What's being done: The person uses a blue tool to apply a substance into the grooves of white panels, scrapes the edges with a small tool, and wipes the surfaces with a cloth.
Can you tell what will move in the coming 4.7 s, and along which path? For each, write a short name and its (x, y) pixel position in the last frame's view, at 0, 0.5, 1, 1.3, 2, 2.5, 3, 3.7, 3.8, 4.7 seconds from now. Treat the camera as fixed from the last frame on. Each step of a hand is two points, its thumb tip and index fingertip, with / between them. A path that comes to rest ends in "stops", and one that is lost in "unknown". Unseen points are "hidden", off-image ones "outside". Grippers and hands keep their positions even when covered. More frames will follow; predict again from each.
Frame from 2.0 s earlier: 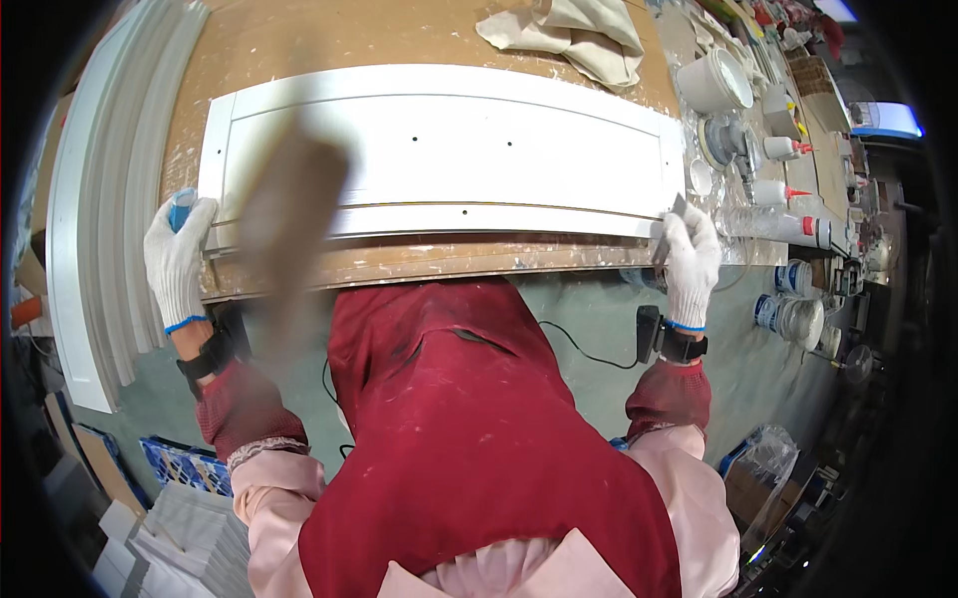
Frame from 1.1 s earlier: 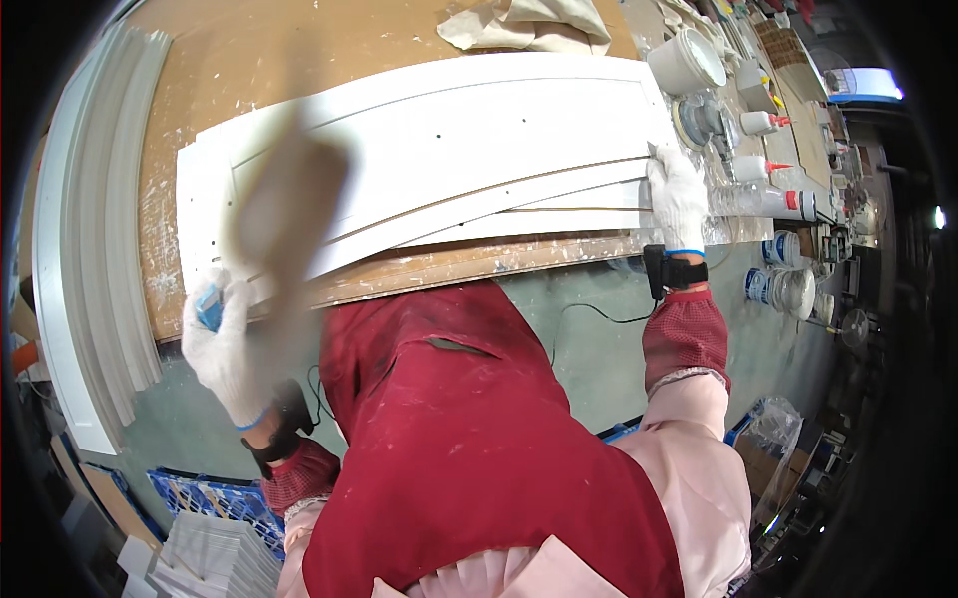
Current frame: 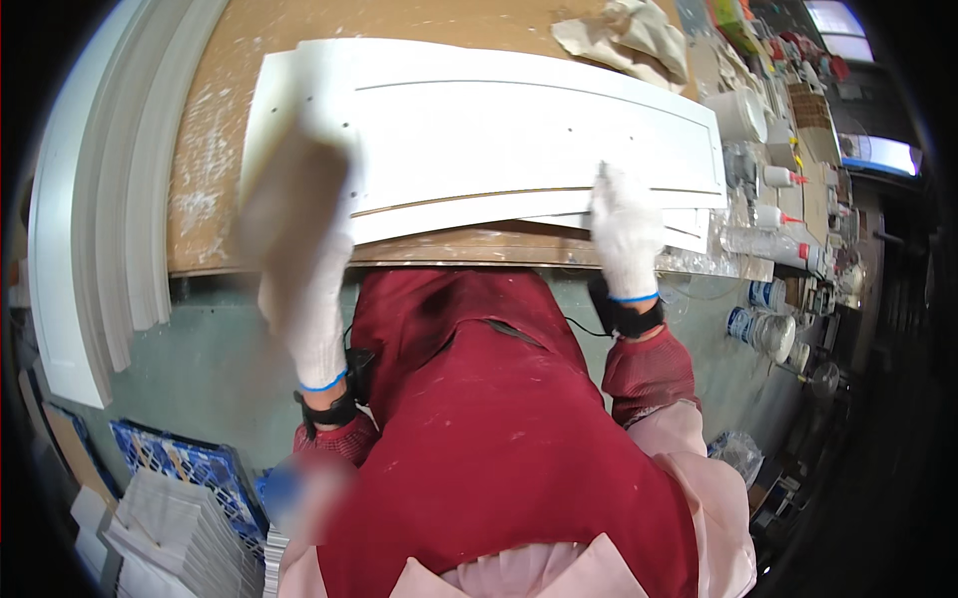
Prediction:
white grooved panel: (530, 133) (496, 138) (502, 137) (502, 137) (502, 126) (568, 140) (567, 140) (528, 141) (530, 145) (497, 154)
blue applicator tool: hidden hidden hidden (266, 307) (332, 247) (321, 291) (324, 282) (337, 267) (339, 266) (312, 291)
small metal scraper blade: hidden hidden hidden hidden (353, 41) hidden hidden (353, 68) (328, 127) (295, 120)
left hand: (330, 243)/(308, 222) (267, 258)/(261, 238) (260, 279)/(245, 263) (278, 270)/(258, 256) (364, 229)/(334, 216) (349, 269)/(318, 246) (356, 268)/(327, 228) (362, 252)/(337, 218) (362, 253)/(336, 218) (340, 271)/(307, 248)
right hand: (594, 184)/(602, 162) (372, 232)/(362, 205) (356, 288)/(347, 282) (379, 281)/(345, 272) (370, 50)/(364, 40) (689, 108)/(695, 106) (622, 92)/(621, 83) (372, 88)/(375, 71) (354, 148)/(349, 134) (320, 122)/(312, 118)

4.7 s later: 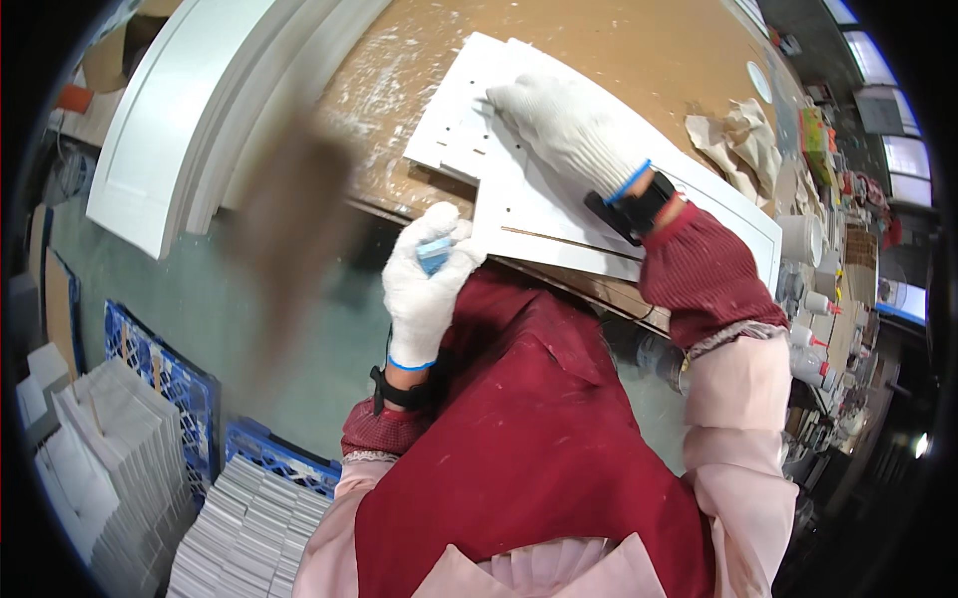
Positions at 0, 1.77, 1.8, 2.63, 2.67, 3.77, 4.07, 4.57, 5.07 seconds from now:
white grooved panel: (656, 205) (673, 202) (672, 201) (663, 201) (662, 200) (675, 187) (650, 198) (664, 213) (652, 207)
blue applicator tool: (434, 254) (439, 241) (440, 241) (427, 254) (426, 255) (378, 255) (325, 240) (315, 223) (297, 191)
small metal scraper blade: (486, 100) (531, 125) (534, 126) (527, 159) (522, 162) (677, 223) (704, 237) (757, 246) (765, 286)
left hand: (470, 247)/(445, 214) (477, 230)/(453, 201) (476, 230)/(453, 201) (472, 236)/(448, 209) (471, 238)/(448, 210) (419, 246)/(411, 217) (369, 219)/(362, 199) (358, 203)/(346, 185) (333, 164)/(329, 151)
right hand: (510, 113)/(500, 106) (560, 141)/(540, 127) (559, 140)/(539, 126) (548, 183)/(543, 174) (549, 191)/(546, 181) (553, 232)/(561, 226) (701, 255)/(705, 240) (753, 251)/(755, 253) (764, 293)/(767, 283)

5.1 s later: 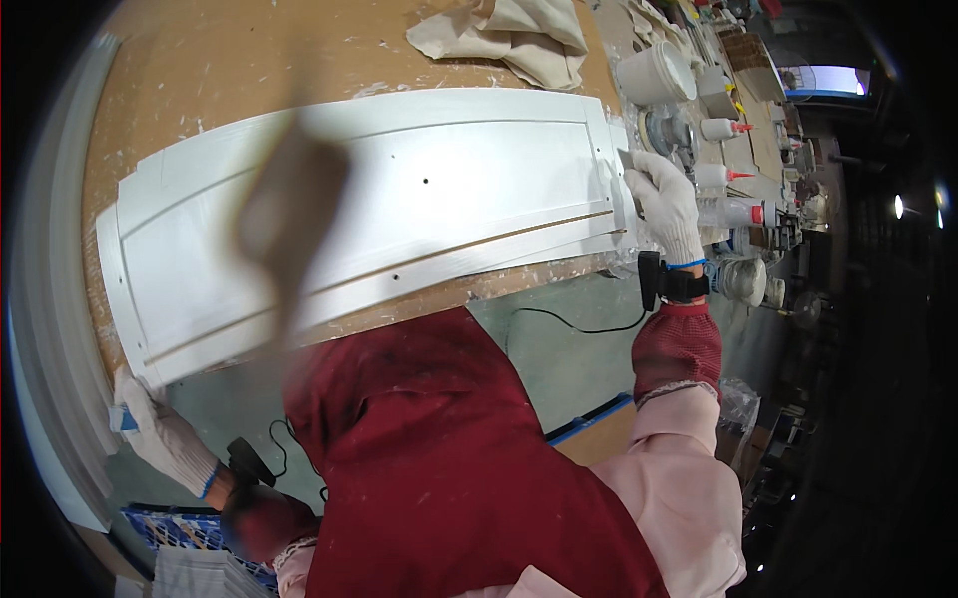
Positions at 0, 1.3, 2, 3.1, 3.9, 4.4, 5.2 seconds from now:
white grooved panel: (373, 196) (381, 202) (370, 216) (376, 216) (355, 207) (351, 199) (357, 188)
blue applicator tool: (123, 419) (311, 322) (319, 352) (329, 353) (341, 329) (323, 323) (421, 343)
small metal scraper blade: (626, 160) (596, 238) (598, 227) (601, 221) (545, 300) (640, 247) (617, 206)
left hand: (122, 385)/(120, 361) (318, 307)/(312, 257) (321, 330)/(307, 280) (345, 337)/(316, 290) (344, 314)/(323, 263) (341, 314)/(327, 267) (453, 362)/(455, 323)
right hand: (628, 171)/(627, 155) (616, 249)/(602, 230) (623, 253)/(606, 233) (620, 243)/(611, 215) (571, 302)/(554, 279) (637, 250)/(637, 236) (617, 213)/(626, 206)

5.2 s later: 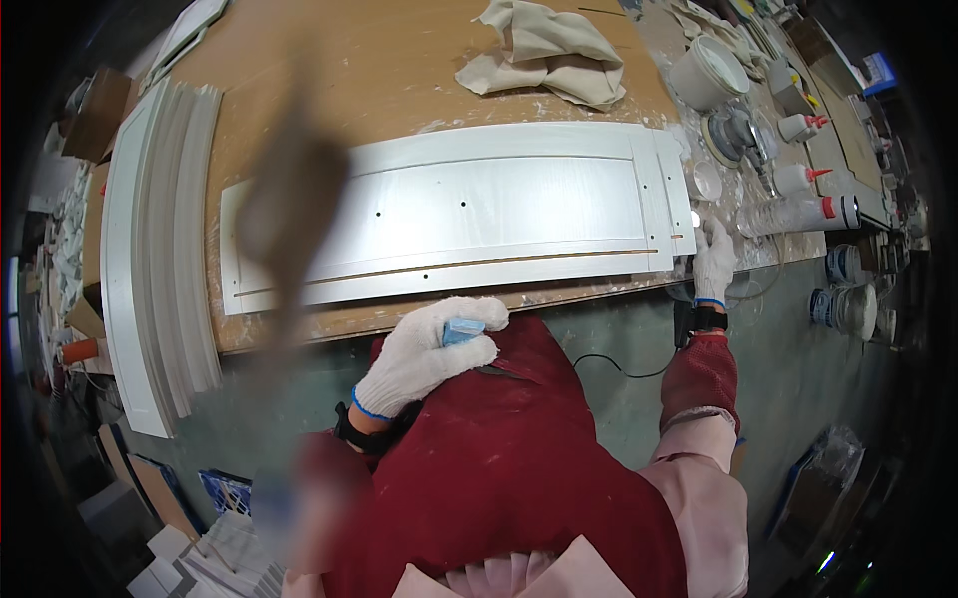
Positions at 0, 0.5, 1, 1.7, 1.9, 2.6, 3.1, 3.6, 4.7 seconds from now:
blue applicator tool: (463, 330) (499, 274) (562, 291) (369, 242) (278, 213) (243, 149) (235, 160) (248, 151) (252, 173)
left hand: (487, 349)/(496, 317) (530, 298)/(538, 266) (558, 344)/(554, 299) (464, 275)/(444, 247) (466, 256)/(460, 236) (468, 266)/(463, 239) (468, 266)/(462, 235) (470, 263)/(461, 231) (467, 270)/(467, 249)
right hand: (695, 227)/(706, 221) (641, 294)/(653, 253) (565, 310)/(573, 261) (375, 257)/(347, 211) (281, 223)/(263, 194) (239, 159)/(235, 144) (233, 167)/(224, 158) (247, 162)/(240, 147) (253, 185)/(243, 165)

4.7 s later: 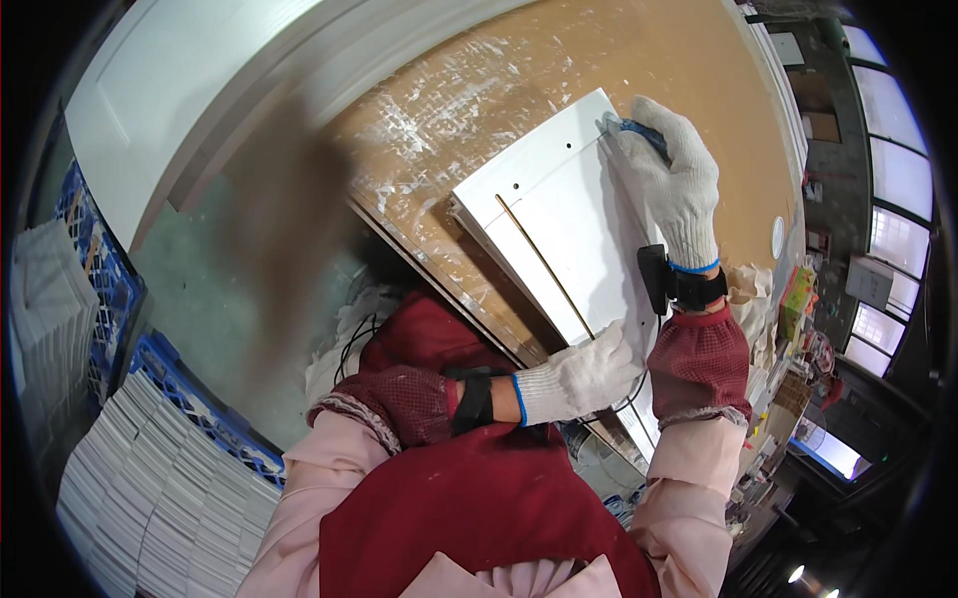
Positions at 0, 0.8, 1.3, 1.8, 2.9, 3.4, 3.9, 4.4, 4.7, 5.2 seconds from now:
blue applicator tool: (635, 133) (627, 153) (644, 187) (606, 202) (550, 194) (568, 187) (552, 198) (552, 180) (548, 194) (549, 195)
left hand: (607, 384)/(617, 371) (613, 381)/(627, 359) (606, 377)/(619, 364) (619, 380)/(629, 365) (628, 383)/(631, 366) (622, 383)/(629, 369) (623, 387)/(629, 372) (614, 376)/(628, 361) stops
right hand: (621, 137)/(635, 110) (622, 156)/(624, 133) (640, 185)/(640, 171) (595, 214)/(601, 179) (550, 210)/(546, 170) (562, 205)/(562, 158) (544, 201)/(548, 184) (544, 188)/(548, 157) (553, 205)/(536, 164) (561, 208)/(539, 168)

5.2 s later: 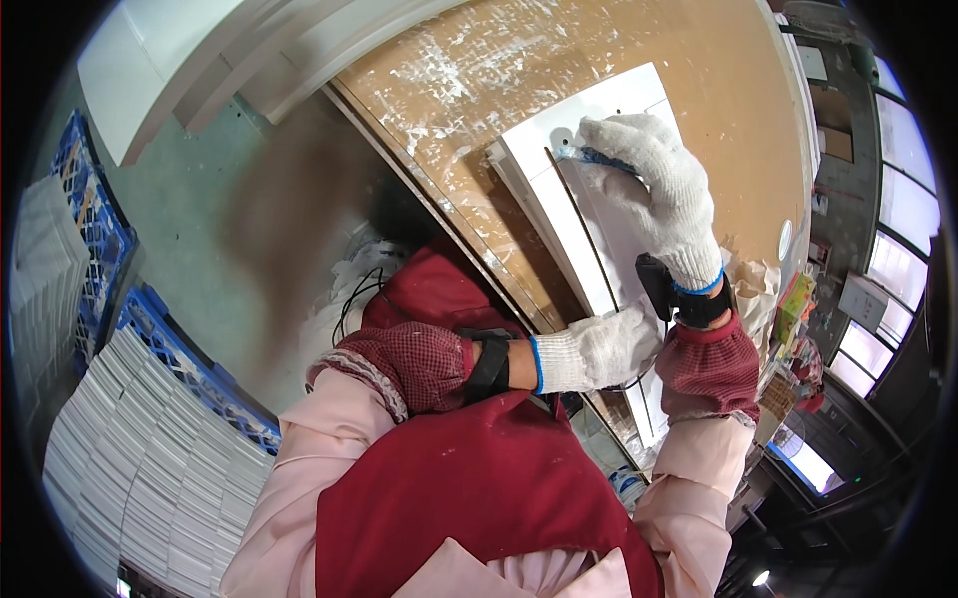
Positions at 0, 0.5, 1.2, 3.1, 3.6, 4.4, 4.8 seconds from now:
white grooved panel: (660, 296) (658, 296) (655, 295) (655, 297) (659, 298) (664, 320) (664, 320)
blue applicator tool: (594, 157) (612, 154) (620, 191) (555, 181) (701, 228) (663, 470) (679, 435)
left hand: (623, 360)/(638, 344) (622, 364)/(636, 344) (619, 362)/(640, 343) (630, 362)/(638, 338) (623, 361)/(639, 340) (605, 369)/(634, 318) (587, 350)/(633, 303)
right hand: (603, 173)/(591, 128) (611, 168)/(608, 124) (619, 200)/(603, 179) (572, 197)/(546, 151) (688, 247)/(706, 204) (663, 467)/(673, 464) (680, 435)/(689, 434)

